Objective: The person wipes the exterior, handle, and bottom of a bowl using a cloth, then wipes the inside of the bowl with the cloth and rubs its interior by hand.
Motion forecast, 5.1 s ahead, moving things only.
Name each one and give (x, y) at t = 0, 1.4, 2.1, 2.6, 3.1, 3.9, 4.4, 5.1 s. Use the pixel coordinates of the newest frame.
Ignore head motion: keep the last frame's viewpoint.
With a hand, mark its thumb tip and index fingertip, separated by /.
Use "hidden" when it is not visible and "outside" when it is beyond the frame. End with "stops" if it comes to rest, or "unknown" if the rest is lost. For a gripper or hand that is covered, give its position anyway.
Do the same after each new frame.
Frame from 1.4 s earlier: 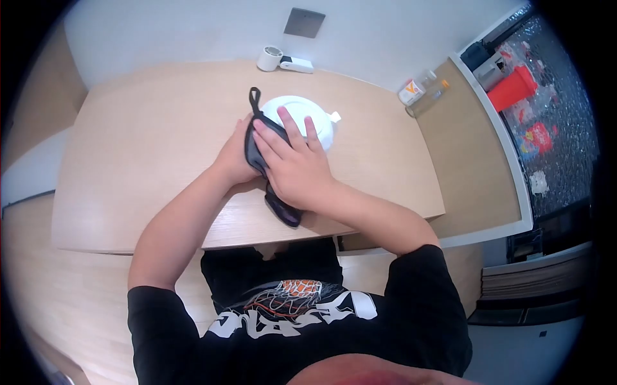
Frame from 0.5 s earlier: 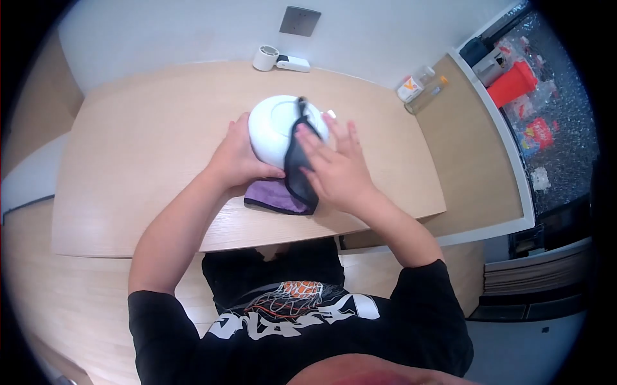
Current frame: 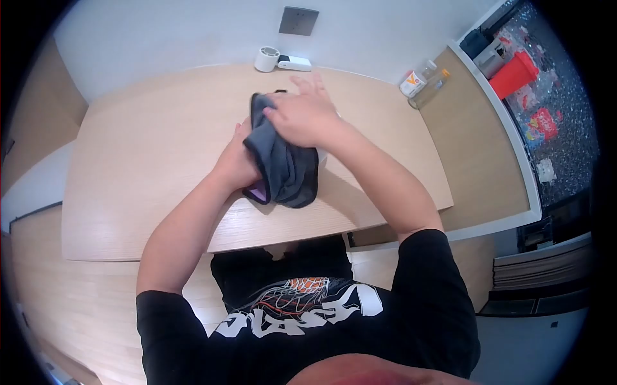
gray and purple cloth: (283, 159) (298, 161) (292, 161) (295, 161) (291, 160) (270, 180) (289, 166) (290, 179)
left hand: (285, 155)/(273, 118) (295, 176)/(273, 119) (294, 171)/(270, 117) (293, 179)/(270, 124) (287, 177)/(274, 121) (282, 160)/(271, 120) (286, 167)/(271, 124) (291, 172)/(269, 124)
right hand: (270, 112)/(273, 97) (312, 133)/(315, 115) (299, 126)/(301, 105) (293, 127)/(292, 107) (291, 119)/(290, 108) (273, 178)/(280, 152) (303, 113)/(307, 110) (300, 178)/(306, 152)

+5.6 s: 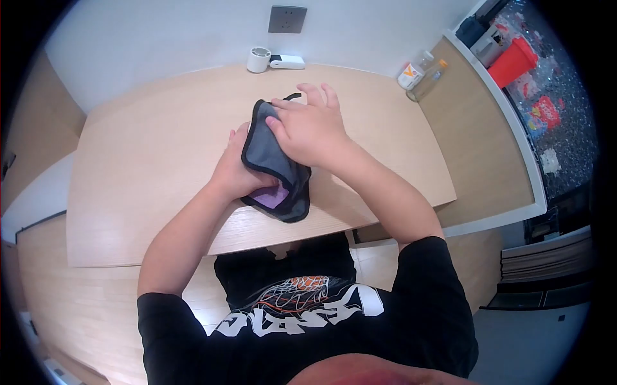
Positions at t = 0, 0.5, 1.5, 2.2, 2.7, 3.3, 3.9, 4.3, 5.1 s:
white bowl with handle and steel interior: (283, 137) (287, 140) (286, 142) (289, 141) (286, 143) (286, 144) (292, 145) stops
gray and purple cloth: (277, 162) (305, 170) (285, 164) (299, 188) (283, 166) (295, 168) (301, 170) (302, 181) (298, 190)
left hand: (279, 181)/(263, 124) (284, 182)/(261, 124) (280, 180)/(264, 128) (286, 181)/(264, 126) (283, 183)/(267, 128) (282, 180)/(264, 127) (287, 178)/(267, 131) (286, 188)/(268, 127) (293, 185)/(276, 132)
right hand: (274, 121)/(279, 111) (327, 143)/(333, 131) (291, 120)/(294, 112) (311, 180)/(309, 156) (278, 124)/(280, 117) (293, 117)/(293, 106) (321, 130)/(333, 129) (319, 147)/(318, 142) (303, 160)/(307, 148)

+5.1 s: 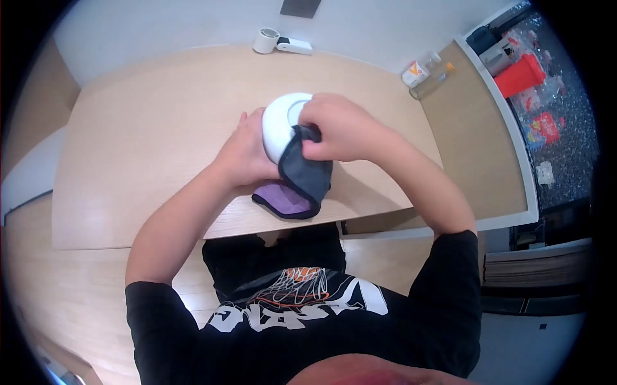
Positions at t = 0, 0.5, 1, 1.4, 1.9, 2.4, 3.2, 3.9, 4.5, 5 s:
white bowl with handle and steel interior: (297, 133) (296, 134) (296, 131) (299, 131) (300, 129) (305, 129) (304, 121) (311, 126) (304, 121) (303, 120)
gray and purple cloth: (303, 176) (307, 178) (311, 177) (305, 173) (306, 171) (312, 171) (310, 165) (304, 134) (309, 142) (303, 143)
left hand: (297, 170)/(283, 114) (274, 172)/(266, 109) (288, 169)/(270, 105) (279, 167)/(270, 112) (282, 159)/(258, 107) (289, 150)/(263, 101) (284, 163)/(293, 153) (282, 155)/(285, 154) (285, 157)/(286, 158) (281, 154)/(286, 152)
right hand: (311, 146)/(315, 134) (318, 147)/(316, 132) (321, 143)/(321, 130) (313, 141)/(318, 128) (316, 140)/(320, 127) (322, 139)/(326, 127) (308, 125)/(319, 117) (321, 83)/(323, 76) (312, 121)/(305, 104) (306, 111)/(304, 102)

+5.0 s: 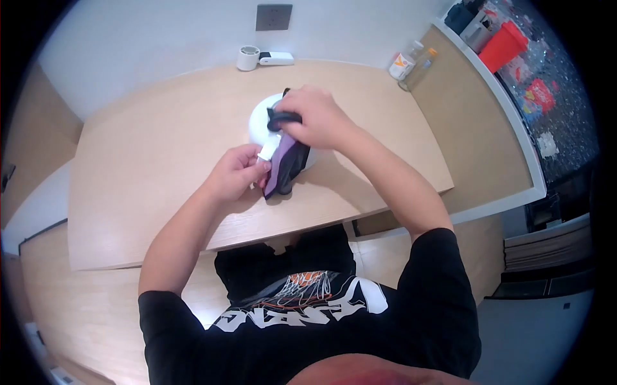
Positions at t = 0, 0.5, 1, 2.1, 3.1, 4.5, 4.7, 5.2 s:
white bowl with handle and steel interior: (284, 131) (286, 132) (291, 132) (291, 132) (289, 134) (288, 134) (287, 134) (269, 100)
gray and purple cloth: (287, 152) (283, 141) (297, 161) (299, 151) (300, 155) (325, 152) (337, 148) (331, 138)
left hand: (268, 166)/(273, 164) (253, 148)/(265, 152) (254, 141)/(262, 150) (262, 142)/(259, 157) (260, 142)/(259, 154) (252, 134)/(250, 153) (249, 136)/(247, 153) (217, 127)/(225, 136)
right hand: (285, 122)/(283, 113) (282, 98)/(289, 91) (307, 133)/(297, 125) (310, 106)/(309, 101) (292, 122)/(284, 118) (303, 127)/(294, 121) (322, 112)/(316, 105) (336, 112)/(349, 88)

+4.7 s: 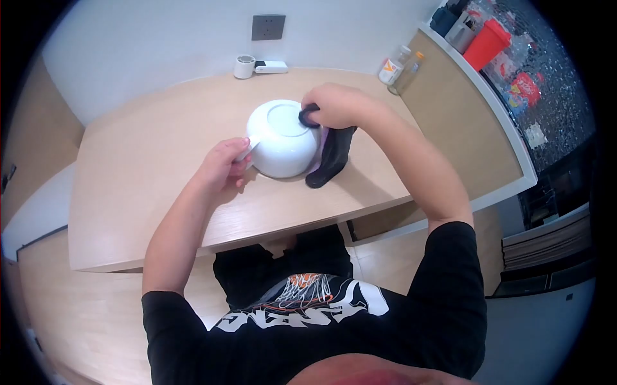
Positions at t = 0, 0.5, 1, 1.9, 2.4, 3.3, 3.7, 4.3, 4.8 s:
white bowl with handle and steel interior: (283, 139) (265, 107) (263, 115) (254, 133) (237, 150) (234, 147) (241, 150) (224, 146) (229, 146)
gray and purple cloth: (331, 149) (325, 142) (319, 142) (319, 142) (319, 142) (314, 125) (312, 153) (277, 153) (283, 151)
left hand: (248, 141)/(246, 157) (217, 133)/(224, 142) (217, 135)/(237, 141) (207, 151)/(213, 123) (169, 172)/(221, 129) (165, 153)/(209, 127) (183, 146)/(229, 128) (165, 145)/(203, 131) (172, 141)/(213, 125)
right hand: (315, 117)/(309, 111) (329, 118)/(340, 95) (301, 108)/(299, 92) (296, 116)/(287, 103) (276, 134)/(263, 135) (314, 117)/(311, 110) (282, 127)/(290, 114) (290, 132)/(291, 100) (302, 144)/(275, 136)

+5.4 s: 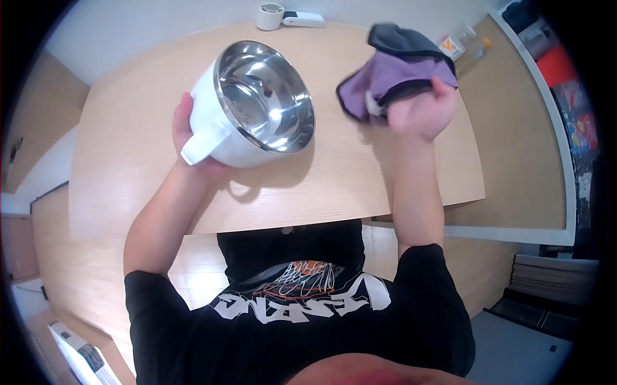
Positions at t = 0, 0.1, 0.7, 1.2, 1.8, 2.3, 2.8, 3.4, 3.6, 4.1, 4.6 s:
white bowl with handle and steel interior: (253, 104) (255, 106) (245, 115) (237, 109) (245, 118) (240, 105) (242, 96) (248, 95) (255, 93) (245, 98) (245, 85)
gray and purple cloth: (396, 75) (354, 75) (304, 105) (273, 123) (278, 112) (292, 161) (281, 125) (287, 121) (290, 125) (283, 116) (297, 118)
left hand: (173, 95)/(235, 74) (177, 95)/(239, 78) (218, 149)/(230, 85) (164, 126)/(225, 79) (173, 118)/(234, 88) (205, 168)/(218, 88) (180, 122)/(224, 84) (166, 102)/(229, 89) (199, 114)/(227, 91) (162, 90)/(235, 71) (185, 136)/(196, 67)
right hand: (431, 65)/(408, 39) (367, 94)/(334, 66) (284, 163)/(288, 162) (282, 177)/(264, 138) (292, 151)/(275, 137) (291, 194)/(274, 180) (278, 177)/(271, 163) (294, 174)/(278, 155) (280, 176)/(273, 161) (287, 173)/(275, 159) (282, 173)/(271, 160)

